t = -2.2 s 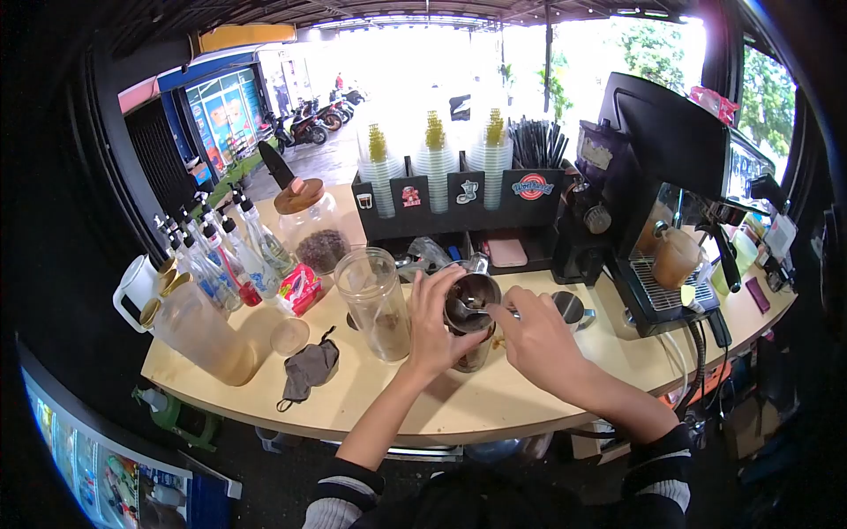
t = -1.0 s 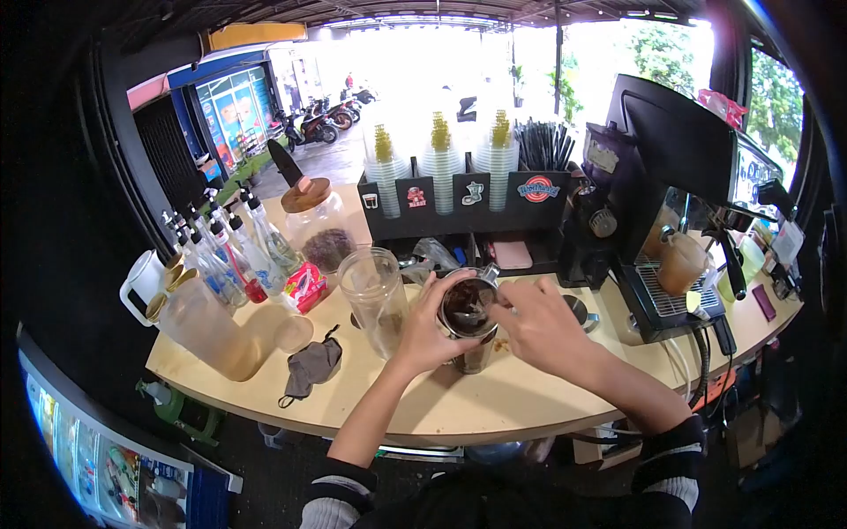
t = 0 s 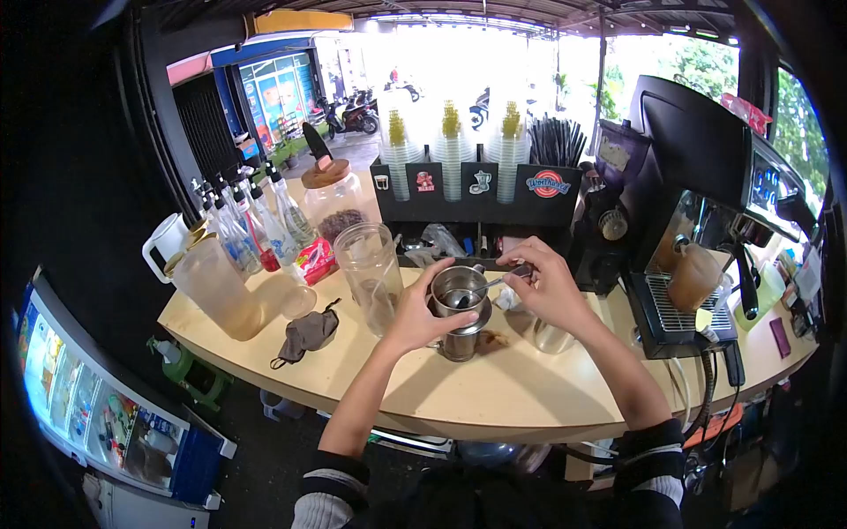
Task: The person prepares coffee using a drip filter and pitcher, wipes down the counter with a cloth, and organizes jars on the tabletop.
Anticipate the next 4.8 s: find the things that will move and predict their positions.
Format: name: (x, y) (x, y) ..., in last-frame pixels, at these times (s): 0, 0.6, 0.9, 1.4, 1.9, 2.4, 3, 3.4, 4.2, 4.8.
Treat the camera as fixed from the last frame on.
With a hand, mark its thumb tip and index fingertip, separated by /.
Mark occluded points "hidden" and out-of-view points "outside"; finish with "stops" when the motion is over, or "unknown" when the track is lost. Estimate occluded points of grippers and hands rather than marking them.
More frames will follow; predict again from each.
metal spoon: (490, 284) (503, 277) (501, 277) (426, 238) (419, 260) (417, 262) (417, 260) (416, 258) (394, 248) (376, 248)
small steel pitcher: (552, 336) (552, 336) (552, 336) (543, 305) (466, 221) (428, 209) (441, 217) (452, 222) (463, 222) (439, 230)
left hand: (476, 317)/(455, 263) (501, 286)/(498, 274) (500, 283)/(495, 278) (435, 244)/(430, 242) (395, 250)/(397, 246) (391, 251)/(398, 249) (392, 251)/(398, 249) (391, 249)/(396, 246) (366, 238)/(373, 235) (345, 239)/(350, 236)
right hand: (509, 280)/(504, 265) (577, 294)/(580, 274) (590, 328)/(587, 331) (584, 304)/(590, 316) (535, 230)/(556, 236) (489, 221)/(512, 220) (493, 226)/(516, 224) (499, 230)/(518, 228) (503, 225)/(526, 225) (473, 232)/(492, 229)

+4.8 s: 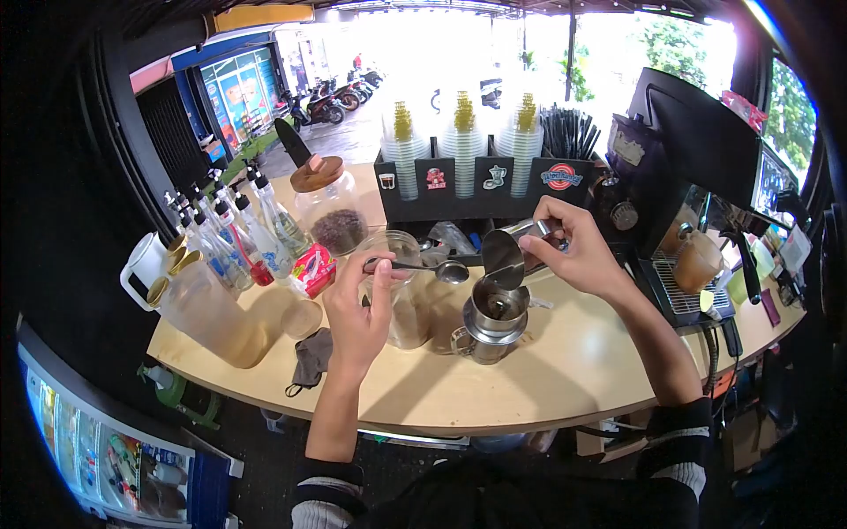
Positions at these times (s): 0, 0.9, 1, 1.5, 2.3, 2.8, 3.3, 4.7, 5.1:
steel drip coffee filter: (498, 308) (498, 308) (498, 308) (498, 308) (498, 308) (498, 308) (498, 308) (497, 287) (500, 283)
metal spoon: (421, 267) (439, 273) (453, 278) (467, 280) (460, 280) (485, 291) hidden (539, 316) (548, 322)
small steel pitcher: (513, 253) (547, 259) (546, 259) (534, 261) (577, 285) (575, 323) (599, 316) stops
left hand: (384, 261)/(385, 255) (402, 268)/(406, 262) (418, 272)/(422, 266) (442, 275)/(445, 270) (434, 277)/(435, 272) (479, 290)/(476, 285) (533, 330)/(538, 317) (521, 312)/(479, 261) (520, 315)/(486, 257)
right hand: (522, 243)/(542, 239) (557, 248)/(577, 247) (557, 248)/(577, 246) (545, 252)/(566, 248) (595, 268)/(607, 273) (598, 313)/(602, 315) (538, 327)/(530, 299) (525, 314)/(519, 306) (525, 315)/(518, 309)

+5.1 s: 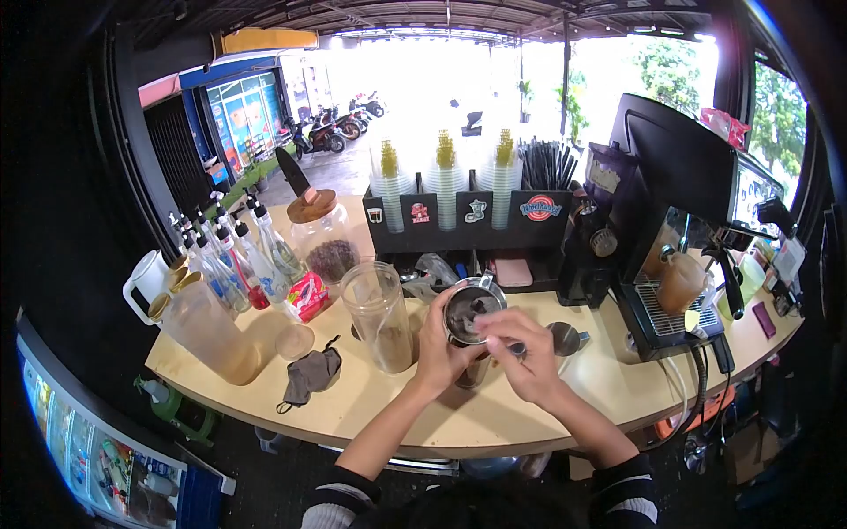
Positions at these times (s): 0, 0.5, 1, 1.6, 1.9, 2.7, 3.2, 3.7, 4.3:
metal spoon: (512, 345) (510, 349) (506, 363) (506, 345) (508, 340) (508, 311) (531, 337) (508, 371) (507, 385)
left hand: (493, 340)/(458, 286) (488, 343)/(457, 288) (486, 346)/(456, 290) (480, 349)/(472, 289) (479, 347)/(477, 290) (473, 347)/(474, 290) (478, 330)/(449, 261) (480, 327)/(442, 255) (484, 339)/(452, 269)
right hand: (490, 339)/(483, 334) (488, 339)/(480, 333) (481, 357)/(477, 353) (486, 340)/(482, 338) (489, 335)/(482, 335) (496, 323)/(490, 326) (557, 339)/(545, 338) (520, 402)/(506, 386) (586, 336)/(583, 333)

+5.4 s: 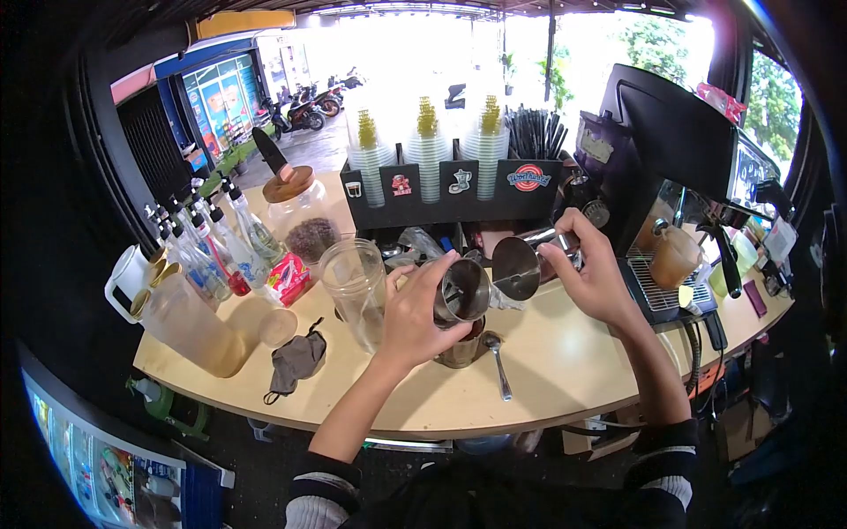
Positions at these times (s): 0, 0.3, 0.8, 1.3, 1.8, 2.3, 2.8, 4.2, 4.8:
small steel pitcher: (527, 263) (518, 256) (512, 249) (495, 238) (482, 252) (493, 234) (499, 232) (552, 323) (547, 325)
left hand: (464, 320)/(451, 254) (465, 323)/(449, 252) (470, 324)/(453, 254) (484, 328)/(437, 250) (479, 317)/(426, 243) (473, 317)/(430, 241) (474, 315)/(433, 239) (471, 302)/(415, 230) (471, 310)/(412, 245)
right hand: (544, 247)/(560, 241) (529, 239)/(548, 230) (516, 236)/(535, 223) (496, 227)/(514, 210) (484, 243)/(501, 222) (496, 223)/(511, 210) (502, 223)/(520, 205) (577, 302)/(582, 308) (575, 306)/(572, 320)

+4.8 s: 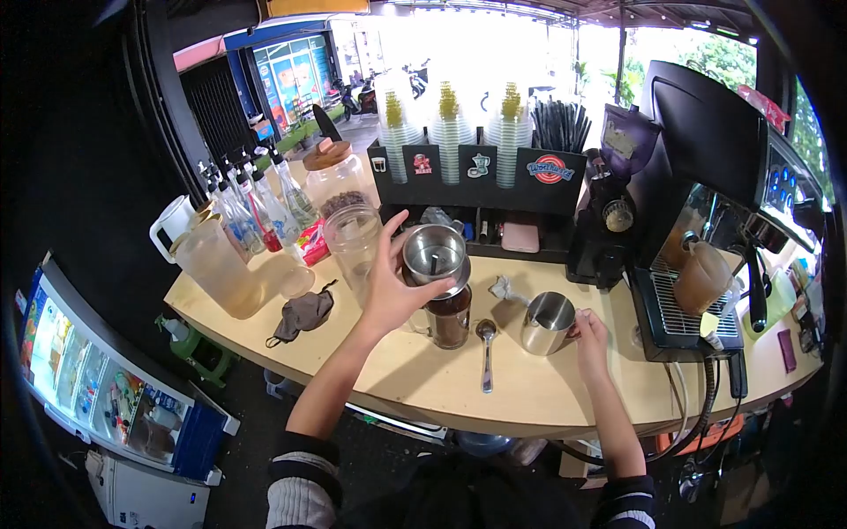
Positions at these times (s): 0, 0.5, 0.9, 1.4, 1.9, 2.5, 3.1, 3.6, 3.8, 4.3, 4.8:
steel drip coffee filter: (435, 259) (442, 269) (440, 263) (443, 277) (401, 281) stops
small steel pitcher: (547, 324) (545, 322) (544, 324) (545, 322) (488, 319) stops
tall clear plastic jar: (355, 249) (355, 249) (355, 249) (355, 249) (355, 249) (365, 274) (366, 280) (366, 279) (362, 274) (363, 266) (364, 263)
left hand: (451, 283)/(404, 213) (459, 302)/(413, 239) (456, 284)/(406, 224) (462, 305)/(421, 236) (375, 298)/(326, 244) (367, 311)/(343, 257) (367, 314)/(337, 258) (365, 313)/(337, 258) (365, 309)/(333, 257) stops
right hand: (580, 310)/(574, 325) (576, 312)/(571, 328) (576, 312)/(571, 327) (577, 313)/(572, 325) (552, 290)/(564, 270) (362, 279)/(357, 270) (350, 303)/(347, 290) (351, 300)/(346, 285) (337, 281)/(335, 266) (349, 262)/(348, 260) (362, 259)/(359, 258)

